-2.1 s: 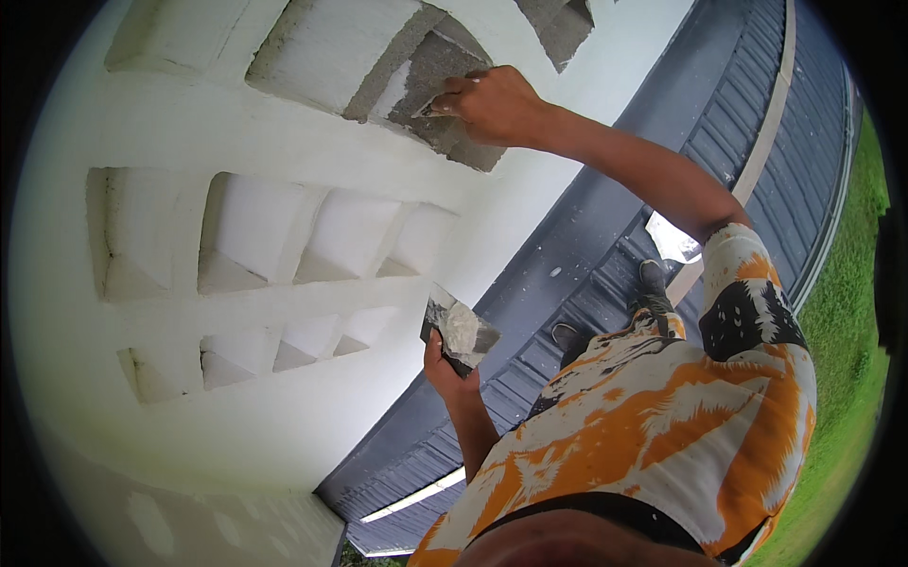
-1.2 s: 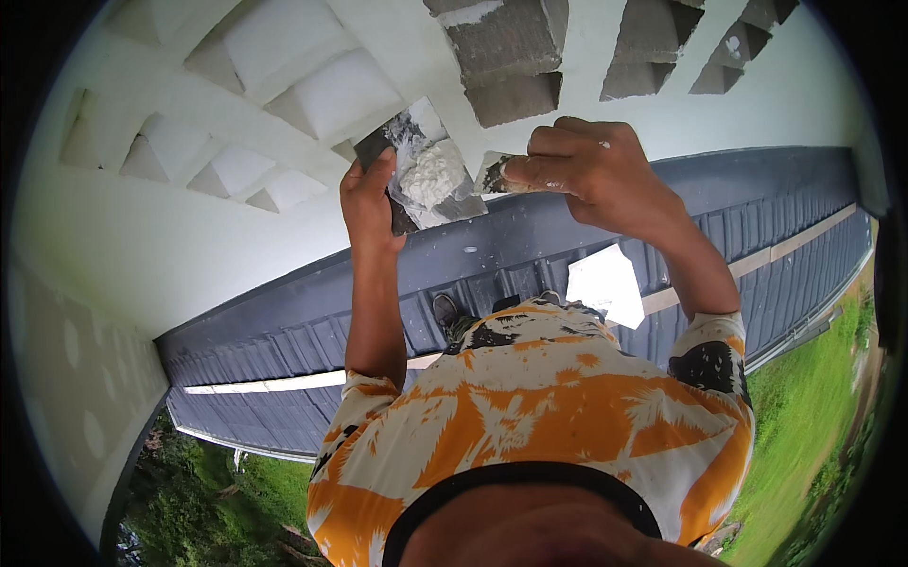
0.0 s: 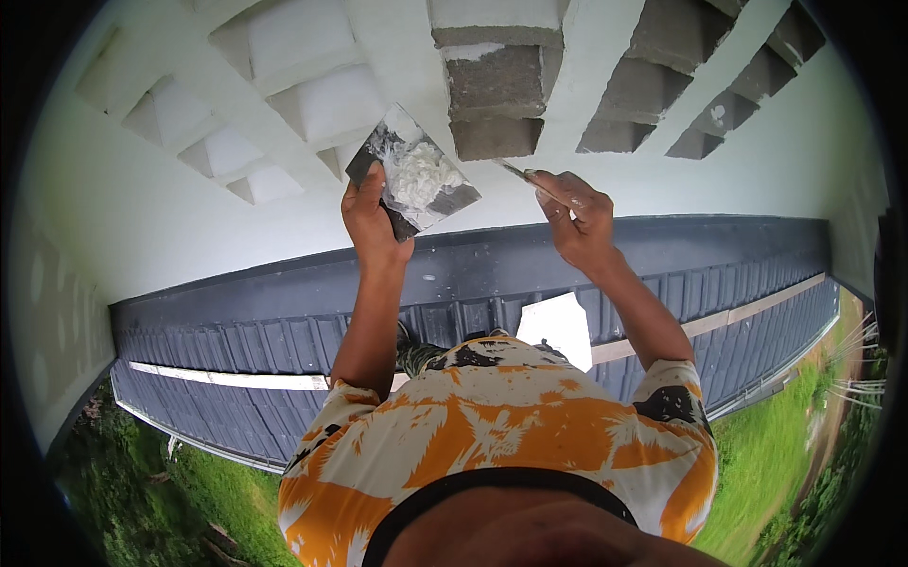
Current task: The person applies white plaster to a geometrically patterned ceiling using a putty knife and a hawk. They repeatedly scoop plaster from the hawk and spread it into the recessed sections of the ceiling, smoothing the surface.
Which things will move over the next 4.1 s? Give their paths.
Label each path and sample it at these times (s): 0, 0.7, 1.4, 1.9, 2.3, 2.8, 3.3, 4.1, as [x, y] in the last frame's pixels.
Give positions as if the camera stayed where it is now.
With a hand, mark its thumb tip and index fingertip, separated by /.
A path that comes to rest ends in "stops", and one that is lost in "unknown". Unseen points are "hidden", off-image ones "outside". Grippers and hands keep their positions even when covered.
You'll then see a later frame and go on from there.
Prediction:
square metal hawk with plaster: [411, 172] [409, 155] [355, 234] [300, 266] [286, 264] stops
small putty knife: [528, 177] [523, 176] [525, 97] [520, 61] [517, 53] [543, 56] [511, 39] [527, 35]
left hand: [376, 166]/[384, 150] [374, 153]/[380, 138] [328, 228]/[336, 212] [283, 258]/[296, 250] [274, 255]/[287, 247] [273, 256]/[289, 249] [276, 256]/[286, 251] [276, 259]/[284, 254]
right hand: [542, 211]/[530, 185] [543, 197]/[535, 187] [534, 121]/[532, 104] [526, 81]/[527, 64] [515, 81]/[523, 63] [527, 84]/[537, 61] [499, 57]/[510, 41] [508, 49]/[517, 45]

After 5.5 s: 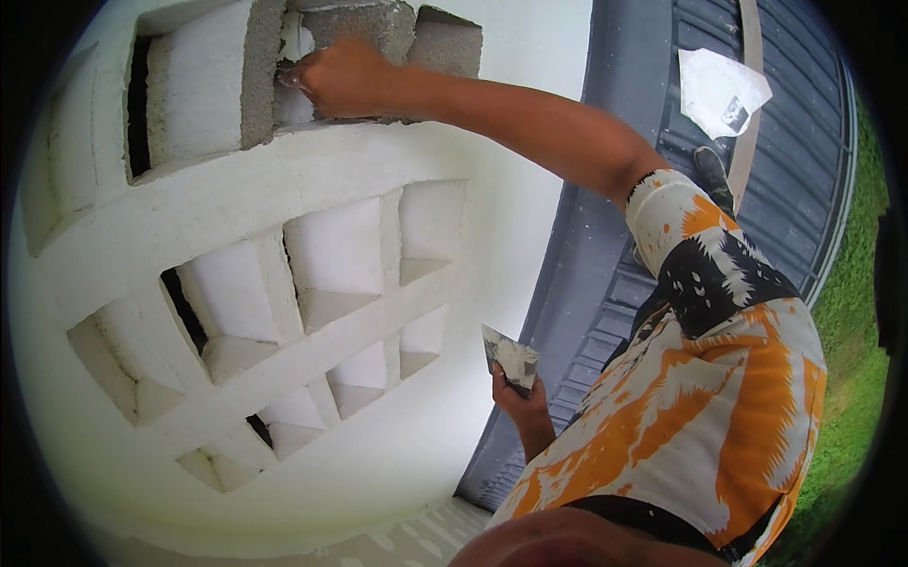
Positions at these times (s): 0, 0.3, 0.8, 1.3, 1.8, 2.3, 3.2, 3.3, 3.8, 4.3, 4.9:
square metal hawk with plaster: [509, 359] [510, 364] [511, 359] [513, 356] [515, 351] [514, 351] [517, 348] [517, 348] [515, 347] [520, 342] [527, 337]
small putty knife: [288, 75] [283, 49] [281, 85] [291, 45] [292, 54] [280, 46] [289, 48] [283, 62] [282, 43] [282, 46] [322, 52]
left hand: [494, 366]/[498, 355] [494, 367]/[499, 355] [495, 368]/[504, 352] [497, 363]/[503, 350] [498, 357]/[503, 343] [499, 360]/[503, 347] [525, 356]/[510, 342] [527, 358]/[510, 344] [534, 356]/[514, 339] [532, 351]/[515, 334] [520, 342]/[518, 329]
right hand: [315, 82]/[304, 78] [307, 61]/[290, 55] [309, 93]/[288, 80] [321, 52]/[298, 46] [330, 46]/[305, 43] [316, 68]/[290, 59] [334, 55]/[296, 54] [321, 64]/[287, 58] [309, 63]/[308, 61] [319, 67]/[304, 62] [354, 35]/[326, 45]

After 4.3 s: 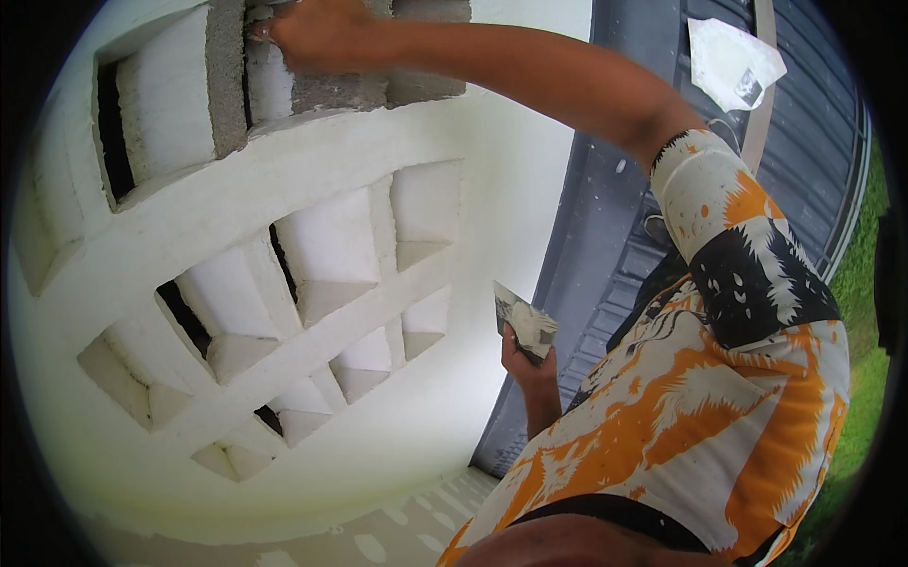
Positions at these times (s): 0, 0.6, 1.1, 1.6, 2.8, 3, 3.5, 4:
square metal hawk with plaster: [524, 322] [531, 316] [546, 282] [558, 264] [583, 245] [583, 237] [582, 232] [580, 226]
small putty knife: [257, 31] [301, 32] [297, 11] [316, 27] [303, 61] [294, 81] [366, 106] [361, 107]
left hand: [536, 331]/[519, 313] [524, 322]/[522, 307] [525, 300]/[527, 276] [538, 280]/[536, 255] [564, 267]/[556, 239] [566, 261]/[559, 234] unknown
right hand: [298, 48]/[283, 44] [334, 11]/[305, 24] [345, 3]/[307, 11] [356, 12]/[314, 24] [330, 40]/[296, 56] [327, 60]/[295, 82] [392, 89]/[364, 104] [393, 86]/[362, 103]

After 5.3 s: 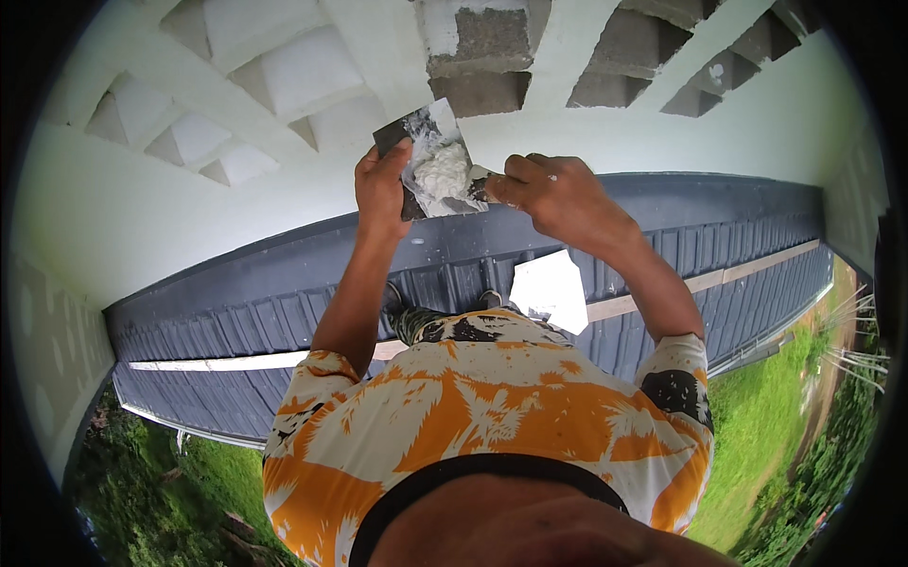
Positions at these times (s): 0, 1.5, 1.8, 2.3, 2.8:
square metal hawk with plaster: [431, 162] [412, 163] [414, 162] [396, 154] [322, 193]
small putty knife: [481, 187] [522, 152] [508, 161] [499, 157] [478, 43]
left hand: [402, 143]/[409, 136] [377, 164]/[384, 147] [379, 158]/[388, 146] [362, 151]/[367, 141] [320, 194]/[332, 177]
right hand: [524, 197]/[496, 186] [538, 167]/[526, 166] [531, 183]/[513, 163] [536, 177]/[505, 160] [500, 64]/[483, 45]

